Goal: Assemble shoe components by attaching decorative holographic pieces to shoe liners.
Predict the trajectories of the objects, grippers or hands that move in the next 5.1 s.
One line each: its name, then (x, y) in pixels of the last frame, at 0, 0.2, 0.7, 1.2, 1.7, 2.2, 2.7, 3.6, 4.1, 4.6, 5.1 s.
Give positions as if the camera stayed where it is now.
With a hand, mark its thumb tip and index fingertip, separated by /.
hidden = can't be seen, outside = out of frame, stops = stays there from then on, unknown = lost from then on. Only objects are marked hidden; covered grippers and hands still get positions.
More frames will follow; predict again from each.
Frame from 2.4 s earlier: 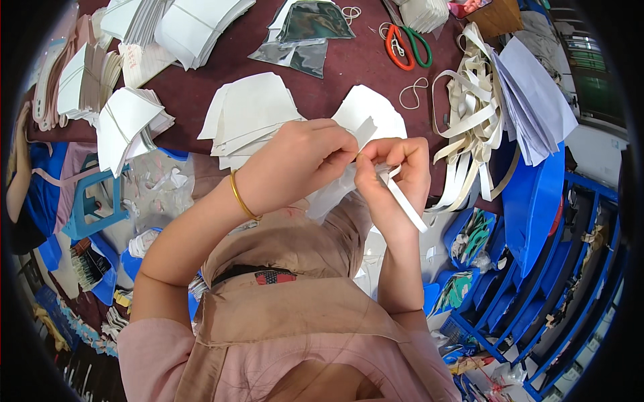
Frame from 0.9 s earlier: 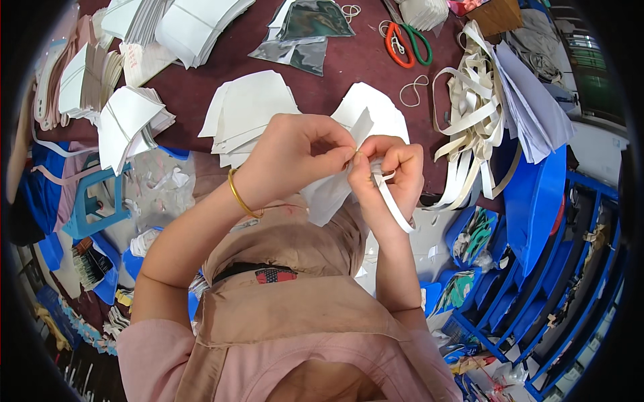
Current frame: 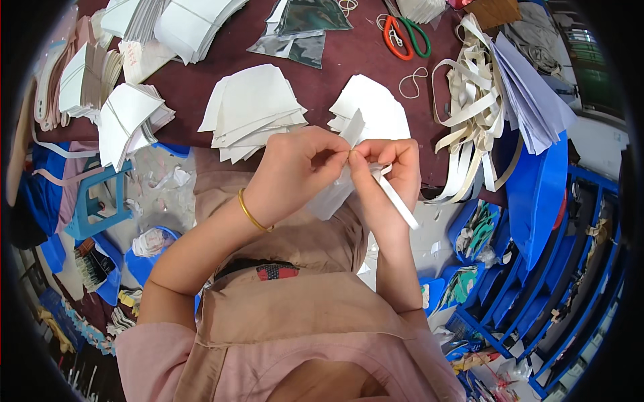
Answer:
white shoe liner piece with silver face: (352, 133) (349, 137) (332, 141) (329, 145) (319, 138) (316, 138) (322, 142) (356, 167) (380, 218) (389, 214) (384, 196)
bunch of translucent peeled film: (328, 199) (324, 205) (321, 206) (321, 204) (319, 204) (308, 201) (313, 208) (341, 232) (362, 258) (363, 258) (362, 247)
left hand: (341, 159)/(341, 153) (336, 162)/(337, 154) (324, 165)/(323, 163) (321, 166)/(319, 165) (317, 167)/(316, 166) (309, 164)/(309, 163) (313, 171)/(312, 166) (343, 196)/(343, 192) (370, 227)/(370, 225) (374, 227)/(379, 221) (369, 212)/(371, 206)
right hand: (355, 157)/(381, 157) (352, 161)/(374, 161) (341, 163)/(361, 156) (338, 161)/(355, 152) (335, 162)/(350, 152) (325, 162)/(342, 151) (332, 167)/(353, 157) (360, 197)/(382, 190) (384, 232)/(404, 230) (384, 229)/(406, 227) (388, 210)/(408, 212)

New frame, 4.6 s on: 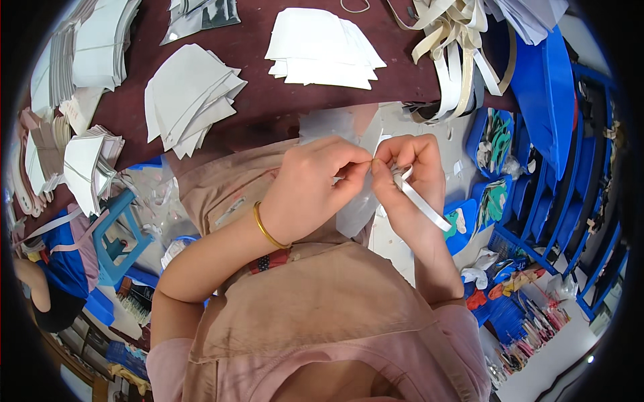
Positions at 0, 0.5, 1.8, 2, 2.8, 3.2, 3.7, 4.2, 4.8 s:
white shoe liner piece with silver face: (376, 149) (360, 129) (364, 76) (350, 74) (327, 104) (160, 90) (320, 47) (325, 39) (325, 39)
bunch of translucent peeled film: (357, 211) (350, 199) (357, 148) (348, 146) (339, 164) (409, 118) hidden hidden hidden
white shoe liner piece with silver face: outside outside outside outside outside outside outside outside (296, 104)
left hand: (358, 171)/(361, 162) (346, 155)/(348, 146) (368, 106)/(372, 91) (350, 91)/(364, 82) (310, 107)/(319, 113) (172, 102)/(163, 78) (317, 31)/(301, 8) outside (280, 65)/(283, 58)
right hand: (374, 168)/(400, 160) (369, 145)/(395, 141) (371, 78)/(397, 73) (371, 78)/(395, 75) (350, 113)/(381, 101) (431, 52)/(448, 55) (344, 85)/(369, 72) (368, 63)/(390, 69) (303, 104)/(318, 94)

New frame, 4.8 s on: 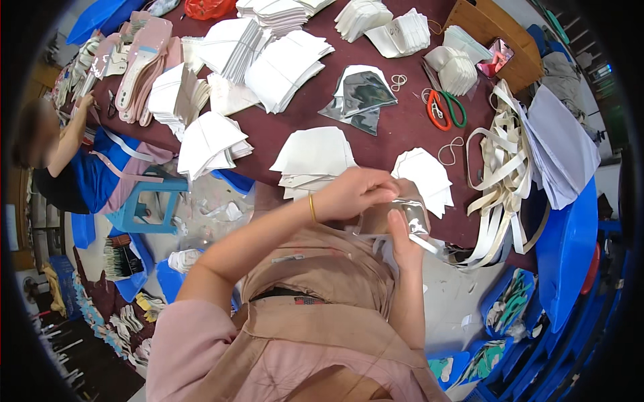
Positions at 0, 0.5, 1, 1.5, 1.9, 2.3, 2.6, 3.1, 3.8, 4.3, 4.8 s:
bunch of translucent peeled film: hidden (377, 241) (372, 247) (421, 292) (390, 273) (388, 272) (378, 272) (390, 270) (403, 280) (390, 273) (394, 267)
white shoe liner piece with silver face: (394, 211) (392, 209) (399, 217) (422, 177) (422, 177) (422, 177) (422, 177) (422, 177) hidden hidden hidden
white shoe liner piece with silver face: (366, 92) (366, 92) (366, 92) (366, 92) (372, 91) (395, 208) (397, 203) (392, 224) (416, 165) stops
white shoe liner piece with silver face: hidden hidden hidden hidden hidden (367, 92) (367, 92) (367, 92) (373, 89) (404, 204) (411, 214)
left hand: (392, 182)/(392, 178) (384, 212)/(386, 204) (393, 213)/(395, 220) (413, 115)/(409, 99) (361, 84)/(361, 73) (396, 191)/(389, 177) (386, 202)/(388, 199) (404, 202)/(407, 210) (362, 86)/(358, 70) (397, 182)/(394, 167) (406, 218)/(417, 206)
right hand: (390, 213)/(399, 211) (384, 232)/(389, 214) (399, 234)/(399, 229) (472, 326)/(480, 322) (396, 252)/(408, 258) (393, 227)/(409, 219) (379, 235)/(388, 223) (411, 225)/(415, 221) (437, 273)/(448, 280) (395, 217)/(412, 218) (420, 211)/(430, 217)

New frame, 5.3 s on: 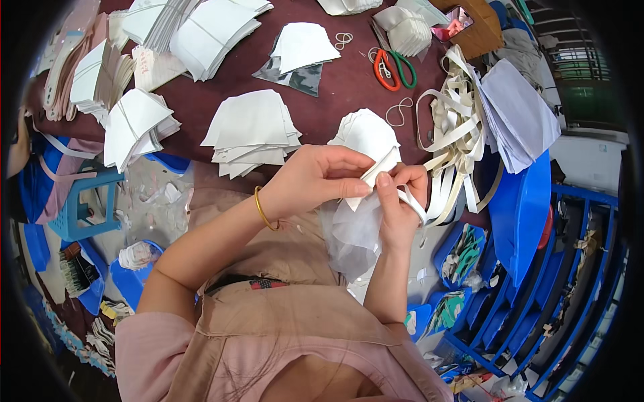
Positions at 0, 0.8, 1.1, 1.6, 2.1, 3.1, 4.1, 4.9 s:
bunch of translucent peeled film: (352, 236) (377, 247) (380, 232) (362, 229) (352, 240) (281, 219) (310, 238) (323, 207)
white shoe liner piece with silver face: (373, 176) (401, 212) (331, 157) (268, 128) (268, 128) (268, 128) hidden hidden
white shoe liner piece: (305, 45) (305, 45) (305, 45) (320, 44) (344, 65) (292, 155) (250, 110) (250, 110)
white shoe liner piece: hidden hidden hidden hidden hidden (314, 41) (314, 41) (356, 152)
left hand: (365, 187)/(373, 167) (388, 153)/(382, 122) (319, 138)/(315, 132) (307, 49)/(304, 33) (333, 64)/(340, 47) (280, 119)/(284, 122) (287, 185)/(300, 189) (337, 147)/(350, 133)
right hand: (378, 179)/(395, 185) (439, 222)/(440, 216) (428, 201)/(428, 204) (392, 207)/(399, 210) (338, 208)/(350, 204) (311, 225)/(309, 225) (319, 230)/(329, 231) (343, 189)/(349, 172)

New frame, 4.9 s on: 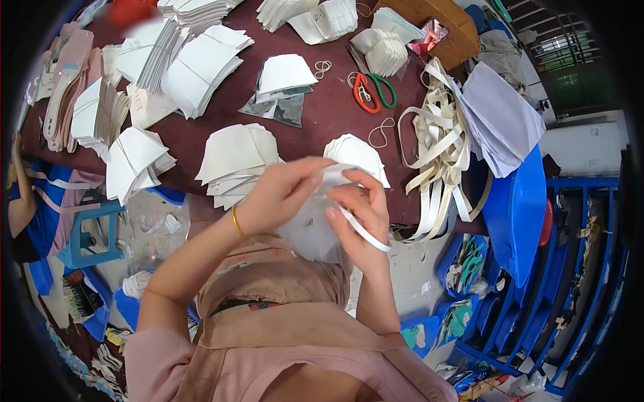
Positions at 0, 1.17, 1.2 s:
bunch of translucent peeled film: (310, 231) (283, 250) (287, 250)
white shoe liner piece: (335, 179) (346, 164) (346, 164)
left hand: (319, 174)/(331, 160) (294, 69)/(290, 54) (293, 69)/(289, 54)
right hand: (328, 213)/(331, 197) (299, 265)/(312, 271) (301, 265)/(315, 271)

